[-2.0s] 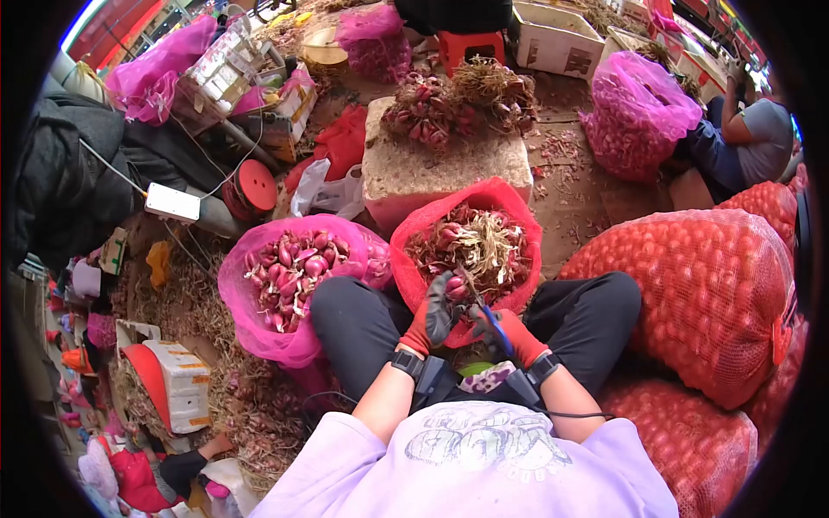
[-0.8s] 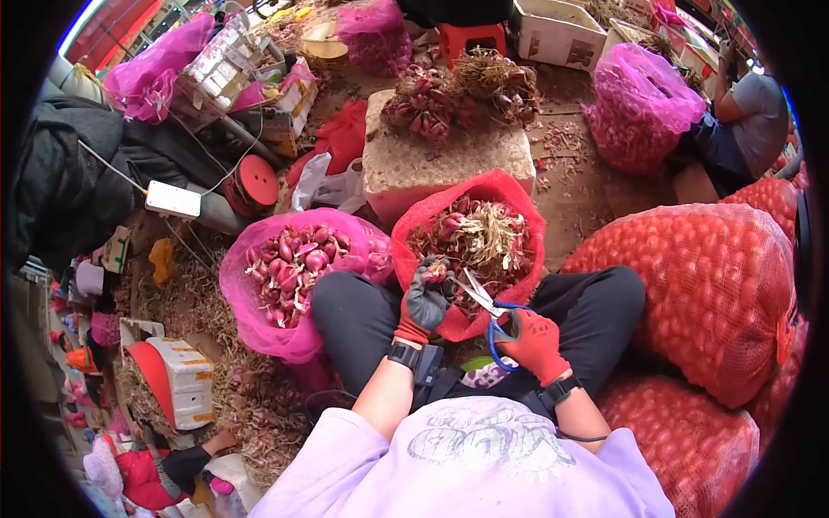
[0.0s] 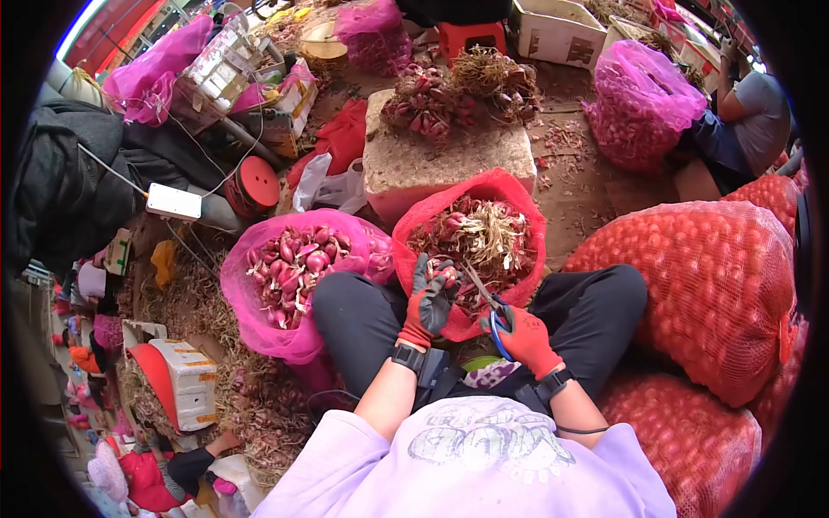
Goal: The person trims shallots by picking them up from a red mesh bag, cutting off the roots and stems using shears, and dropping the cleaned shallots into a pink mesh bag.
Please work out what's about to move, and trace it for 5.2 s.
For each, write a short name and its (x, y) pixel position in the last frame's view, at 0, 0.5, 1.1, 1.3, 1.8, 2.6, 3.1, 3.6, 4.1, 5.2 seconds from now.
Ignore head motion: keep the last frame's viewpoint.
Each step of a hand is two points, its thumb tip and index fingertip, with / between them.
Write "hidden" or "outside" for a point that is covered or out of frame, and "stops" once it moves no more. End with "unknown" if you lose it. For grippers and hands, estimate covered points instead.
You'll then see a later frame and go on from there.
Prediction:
blue-handled shears: (491, 302) (496, 307) (500, 303) (500, 304) (495, 305) (493, 305) (497, 266) (478, 290) (485, 330) (476, 281)
purple shallot cluster: (444, 275) (445, 277) (451, 296) (451, 296) (444, 284) (449, 278) (460, 292) (465, 298) (439, 282) (464, 296)
left hand: (437, 279)/(431, 259) (444, 285)/(436, 255) (442, 307)/(442, 287) (444, 307)/(441, 290) (434, 296)/(435, 267) (437, 276)/(446, 266) (452, 285)/(459, 280) (451, 284)/(464, 293) (421, 263)/(444, 281) (450, 290)/(460, 295)
right hand: (485, 327)/(500, 310) (489, 329)/(503, 311) (493, 327)/(510, 309) (492, 327)/(508, 311) (488, 330)/(506, 313) (484, 327)/(498, 317) (482, 288)/(480, 282) (472, 306)/(475, 302) (489, 345)/(488, 353) (471, 301)/(476, 296)

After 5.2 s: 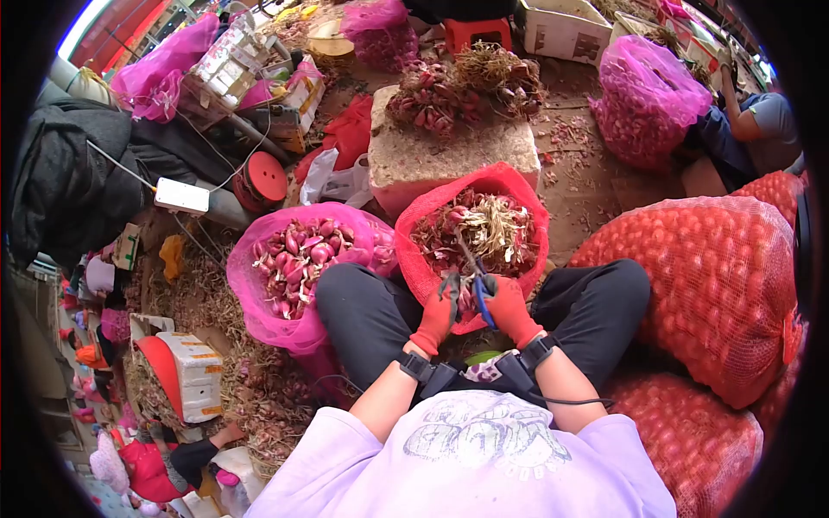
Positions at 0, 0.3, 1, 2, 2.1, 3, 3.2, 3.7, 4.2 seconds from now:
blue-handled shears: (477, 273) (470, 276) (463, 284) (500, 267) (482, 272) (486, 299) (487, 301) (485, 303) (484, 285)
purple shallot cluster: (465, 289) (463, 290) (458, 292) (475, 289) (472, 289) (439, 268) (440, 264) (439, 264) (449, 275)
left hand: (452, 282)/(462, 287) (458, 289)/(453, 283) (444, 272)/(458, 284) (467, 292)/(476, 288) (467, 291)/(479, 289) (428, 270)/(431, 253) (435, 271)/(435, 252) (438, 274)/(435, 253) (440, 275)/(446, 260)
right hand: (472, 293)/(477, 288) (471, 297)/(478, 289) (467, 300)/(473, 291) (484, 289)/(480, 288) (479, 287)/(480, 281) (481, 320)/(506, 309) (481, 325)/(508, 312) (481, 325)/(505, 317) (480, 307)/(494, 292)

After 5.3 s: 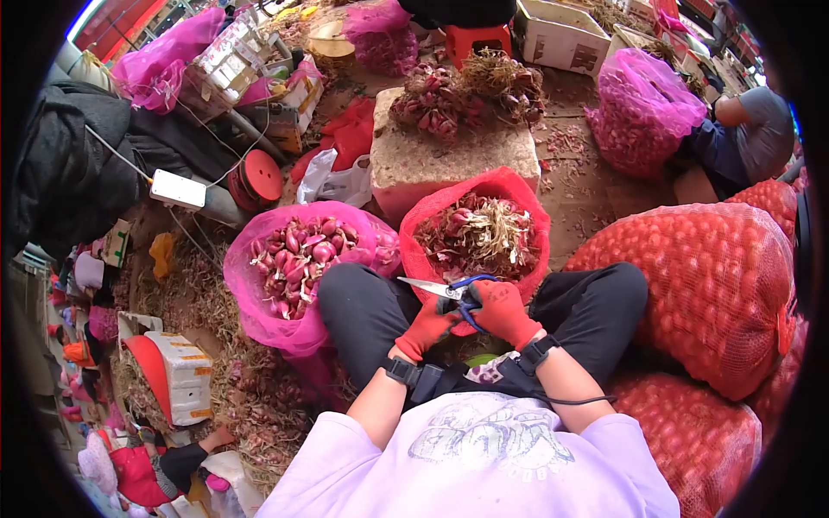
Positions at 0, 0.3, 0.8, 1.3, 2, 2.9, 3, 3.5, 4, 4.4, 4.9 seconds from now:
blue-handled shears: (452, 291) (485, 269) (488, 269) (476, 274) (489, 288) (490, 268) (485, 268) (502, 249) (482, 274) (489, 278) (475, 273)
purple shallot cluster: (455, 303) (461, 290) (463, 294) (463, 302) (453, 290) (466, 293) (464, 294) (463, 288) (459, 293) (469, 305) (468, 301)
left hand: (466, 312)/(471, 292) (459, 300)/(464, 281) (462, 304)/(464, 293) (467, 314)/(467, 297) (446, 285)/(455, 284) (467, 304)/(469, 288) (467, 304)/(469, 288) (460, 296)/(466, 287) (452, 292)/(466, 288) (467, 307)/(484, 306) (476, 314)/(478, 296)
right hand: (459, 309)/(474, 293) (473, 286)/(476, 280) (472, 293)/(469, 284) (467, 300)/(469, 294) (480, 308)/(479, 298) (476, 289)/(475, 285) (473, 293)/(471, 287) (489, 264)/(491, 261) (472, 296)/(470, 287) (480, 298)/(477, 288) (490, 286)/(494, 272)

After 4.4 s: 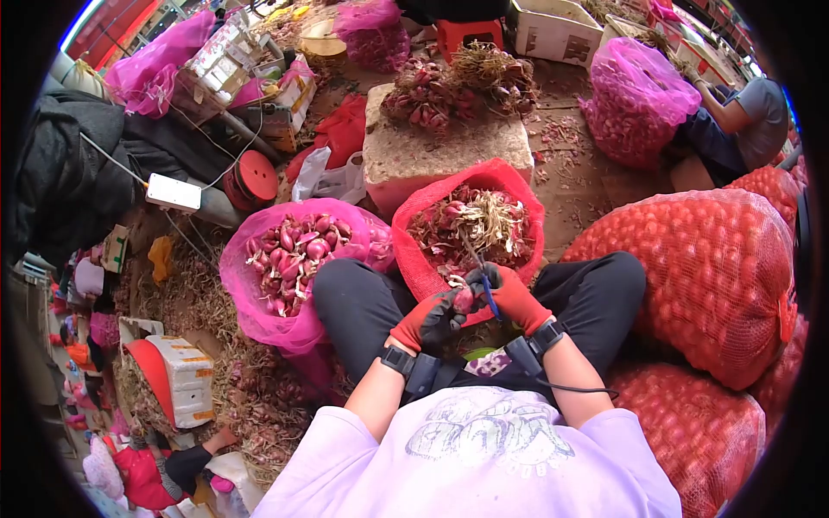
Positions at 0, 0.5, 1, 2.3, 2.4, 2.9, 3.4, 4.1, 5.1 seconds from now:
blue-handled shears: (482, 269) (469, 265) (469, 272) (481, 292) (499, 274) (483, 273) (467, 274) (485, 274) (489, 271)
purple shallot cluster: (462, 297) (462, 293) (459, 290) (448, 283) (456, 286) (470, 292) (449, 291) (446, 285) (454, 283)
left hand: (460, 299)/(478, 297) (470, 306)/(472, 288) (460, 299)/(464, 291) (440, 280)/(460, 284) (445, 277)/(466, 282) (465, 312)/(467, 287) (446, 285)/(460, 281) (429, 270)/(451, 274) (454, 287)/(454, 284)
right hand: (474, 290)/(470, 279) (484, 277)/(487, 264) (464, 296)/(470, 288) (481, 306)/(482, 300) (486, 290)/(482, 287) (480, 297)/(480, 295) (464, 294)/(466, 288) (472, 289)/(480, 278) (475, 286)/(473, 288)

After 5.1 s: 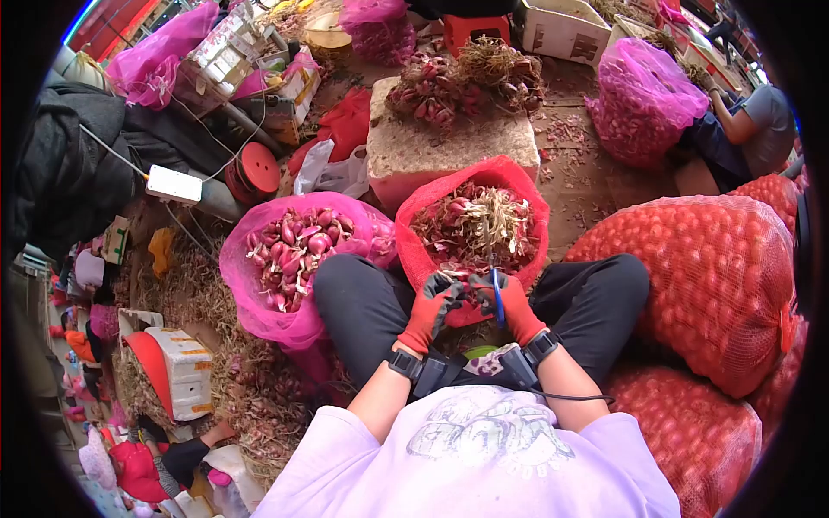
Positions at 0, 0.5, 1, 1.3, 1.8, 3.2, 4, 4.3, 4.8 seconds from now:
blue-handled shears: (494, 269) (488, 270) (477, 268) (487, 274) (530, 249) (489, 251) (521, 247) (524, 240) (529, 248)
purple shallot cluster: (457, 281) (466, 280) (407, 256) hidden hidden hidden hidden hidden hidden
left hand: (457, 285)/(457, 282) (455, 286)/(458, 284) (400, 268)/(403, 260) (277, 271)/(286, 262) (392, 254)/(400, 244) (472, 254)/(476, 253) (475, 245)/(474, 247) (464, 241)/(465, 238) (448, 217)/(447, 206)
right hand: (479, 284)/(476, 286) (478, 290)/(482, 288) (477, 285)/(479, 278) (483, 291)/(481, 287) (515, 260)/(516, 258) (481, 267)/(480, 262) (504, 258)/(503, 259) (506, 253)/(505, 254) (511, 258)/(505, 258)

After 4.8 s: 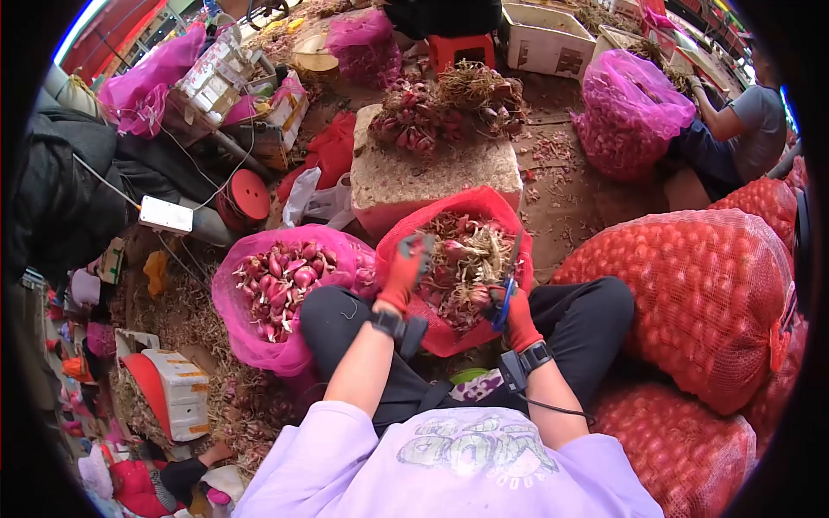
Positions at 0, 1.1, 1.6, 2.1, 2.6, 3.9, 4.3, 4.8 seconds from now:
blue-handled shears: (509, 277) (482, 303) (459, 300) (464, 291) (466, 294) (459, 321) (468, 324) (460, 325)
purple shallot cluster: hidden (431, 294) (443, 311) (440, 297) (449, 306) (428, 307) stops
left hand: (428, 250)/(428, 238) (420, 291)/(429, 283) (435, 318)/(444, 310) (430, 300)/(441, 291) (436, 310)/(447, 302) (416, 294)/(433, 306) (417, 291)/(427, 303) (423, 296)/(426, 315)
right hand: (492, 288)/(486, 288) (469, 316)/(470, 321) (450, 314)/(450, 309) (458, 312)/(466, 295) (459, 308)/(459, 302) (460, 334)/(477, 327) (460, 333)/(459, 349) (459, 349)/(483, 330)

